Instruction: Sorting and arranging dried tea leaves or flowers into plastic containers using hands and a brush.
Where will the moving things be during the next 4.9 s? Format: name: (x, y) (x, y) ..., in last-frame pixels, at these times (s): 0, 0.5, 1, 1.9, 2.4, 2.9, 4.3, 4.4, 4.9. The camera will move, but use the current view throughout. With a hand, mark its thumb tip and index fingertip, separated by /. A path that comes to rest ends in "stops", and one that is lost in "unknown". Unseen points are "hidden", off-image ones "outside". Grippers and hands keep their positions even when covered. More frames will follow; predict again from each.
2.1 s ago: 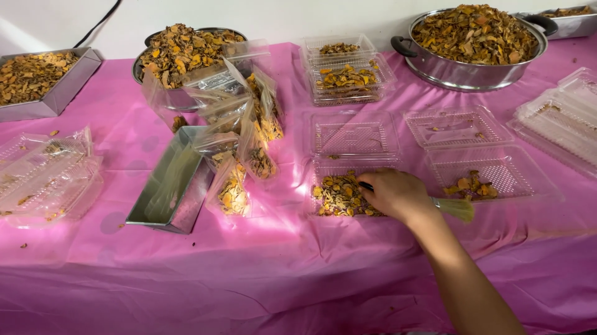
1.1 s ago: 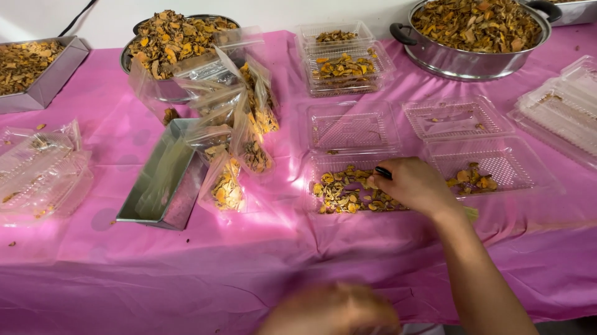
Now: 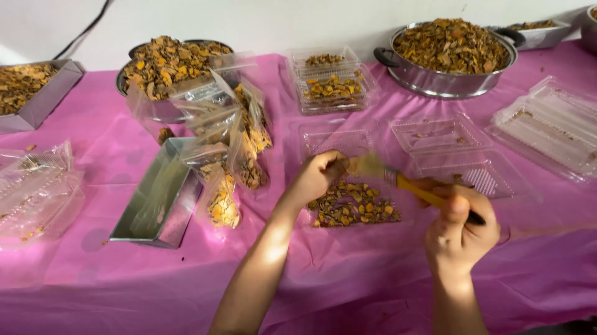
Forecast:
yellow-handled brush: (413, 188) (400, 206) (399, 209) (488, 211) (544, 243) (586, 267) (523, 258) (509, 247) (435, 209)
small dried slice: hidden hidden hidden hidden hidden hidden hidden (368, 180) (376, 168)
left hand: (346, 162)/(352, 172) (346, 174)/(358, 169) (346, 172)/(361, 161) (358, 169)/(361, 167) (403, 172)/(407, 164) (378, 194)/(374, 196) (360, 187)/(362, 191) (366, 179)/(363, 188) (376, 175)/(376, 177)
right hand: (459, 201)/(442, 198) (438, 226)/(425, 216) (430, 226)/(429, 225) (527, 234)/(527, 235) unknown

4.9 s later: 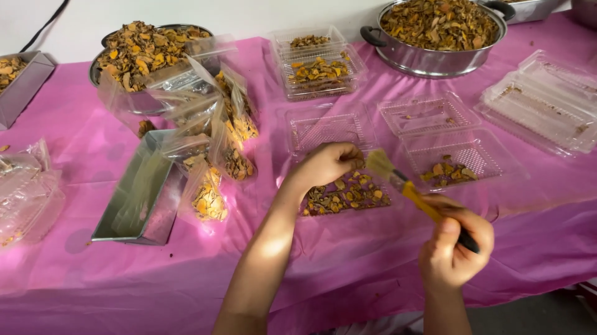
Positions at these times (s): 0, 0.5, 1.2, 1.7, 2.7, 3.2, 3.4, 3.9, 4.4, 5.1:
yellow-handled brush: (417, 198) (401, 200) (490, 190) (456, 197) (390, 181) (467, 167) (459, 186) (389, 178) (423, 205) (459, 158)
small dried slice: (360, 158) (373, 177) (445, 163) hidden hidden hidden hidden hidden hidden hidden
orange dried slice: hidden hidden hidden hidden hidden hidden hidden (347, 142) (357, 141) (442, 145)
left hand: (360, 165)/(361, 167) (373, 175)/(378, 173) (377, 199)/(376, 183) (367, 170)/(367, 170) (367, 165)/(372, 163) (337, 176)/(335, 176) (346, 169)/(341, 177) (348, 143)/(352, 138) (355, 143)/(358, 139) (368, 185)/(356, 179)
right hand: (443, 215)/(438, 212) (377, 191)/(384, 166) (456, 168)/(456, 152) (501, 192)/(462, 187) (366, 168)/(374, 155) (454, 157)/(456, 142) (456, 156)/(458, 152) (428, 189)/(419, 179) (420, 162)/(420, 163) (438, 154)/(445, 158)

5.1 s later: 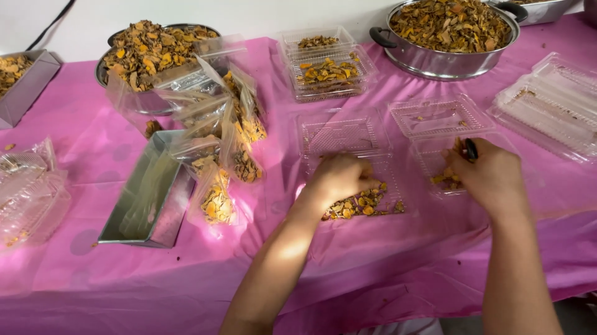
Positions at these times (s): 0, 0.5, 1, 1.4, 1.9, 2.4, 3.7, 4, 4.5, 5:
yellow-handled brush: (476, 160) (474, 200) (432, 173) (426, 202) (419, 197) (496, 193) (514, 180) (540, 170) (536, 173) (533, 176)
small dried slice: hidden hidden (370, 151) (378, 153) (391, 165) hidden hidden hidden hidden hidden
left hand: (380, 187)/(367, 180) (371, 165)/(370, 166) (369, 154)/(373, 149) (376, 156)/(378, 150) (388, 168)/(396, 160) (363, 189)/(368, 192) (372, 161)/(373, 165) (430, 162)/(457, 144) (426, 180)/(432, 179) (447, 163)/(435, 174)
right hand: (453, 155)/(460, 160) (494, 170)/(475, 185) (458, 183)/(442, 182) (398, 173)/(406, 160) (395, 169)/(395, 156) (476, 142)/(486, 163) (585, 184)/(548, 185) outside/(567, 186) (589, 189)/(566, 185) (588, 193)/(565, 190)

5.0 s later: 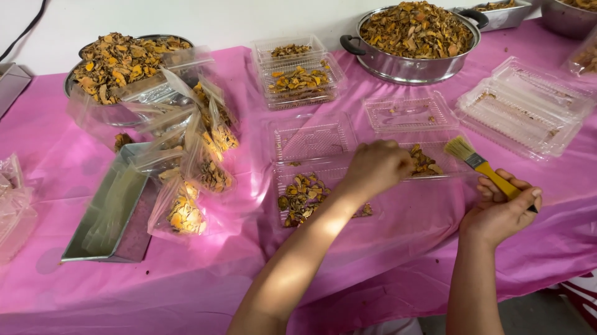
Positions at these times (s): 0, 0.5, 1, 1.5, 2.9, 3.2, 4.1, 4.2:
yellow-handled brush: (489, 172) (476, 185) (493, 205) (465, 207) (433, 186) (371, 197) (555, 223) (537, 221)
left hand: (409, 163)/(400, 174) (402, 141)/(400, 145) (395, 166)/(388, 170) (336, 188)/(339, 193) (329, 153)/(334, 148) (324, 152)/(330, 144) (366, 170)/(359, 165) (350, 186)/(336, 181)
right hand: (536, 187)/(517, 184) (531, 202)/(506, 197) (563, 228)/(526, 221) (524, 228)/(494, 221) (455, 236)/(456, 215) (394, 221)/(381, 210) (592, 263)/(576, 232) (586, 260)/(561, 228)

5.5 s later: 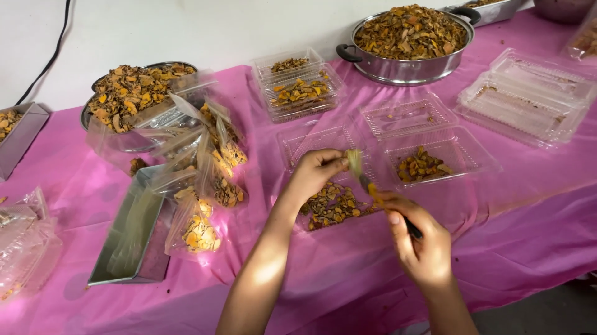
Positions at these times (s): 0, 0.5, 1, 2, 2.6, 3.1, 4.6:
yellow-handled brush: (378, 195) (500, 220) (453, 215) (397, 214) (562, 238) (540, 231) (380, 207)
left hand: (347, 164)/(352, 158) (407, 156)/(411, 145) (334, 193)/(344, 197) (349, 174)/(359, 158) (400, 166)/(432, 144) (318, 169)/(330, 162) (352, 168)/(356, 158)
right hand: (406, 217)/(394, 208) (556, 244)/(531, 234) (496, 230)/(478, 226) (432, 217)/(421, 209) outside outside/(589, 252) (420, 223)/(405, 225)

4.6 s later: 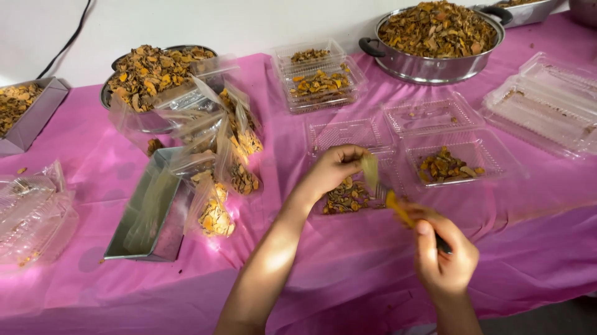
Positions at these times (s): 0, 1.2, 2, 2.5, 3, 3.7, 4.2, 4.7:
yellow-handled brush: (397, 206) (550, 245) (441, 208) (432, 202) (414, 217) (557, 254) (452, 231) (527, 238)
small brown dried slice: hidden hidden (390, 225) (390, 225) (390, 225) (399, 199) (407, 177) hidden
left hand: (368, 166)/(372, 157) (399, 157)/(410, 157) (361, 168)/(366, 169) (363, 160)/(369, 167) (370, 162)/(374, 165) (383, 225)/(378, 222) (398, 179)/(400, 175) (437, 150)/(451, 141)
right hand: (438, 224)/(421, 225) outside (473, 238)/(461, 228) (461, 219)/(449, 211) (449, 220)/(432, 219) outside (495, 245)/(473, 243) outside/(565, 269)

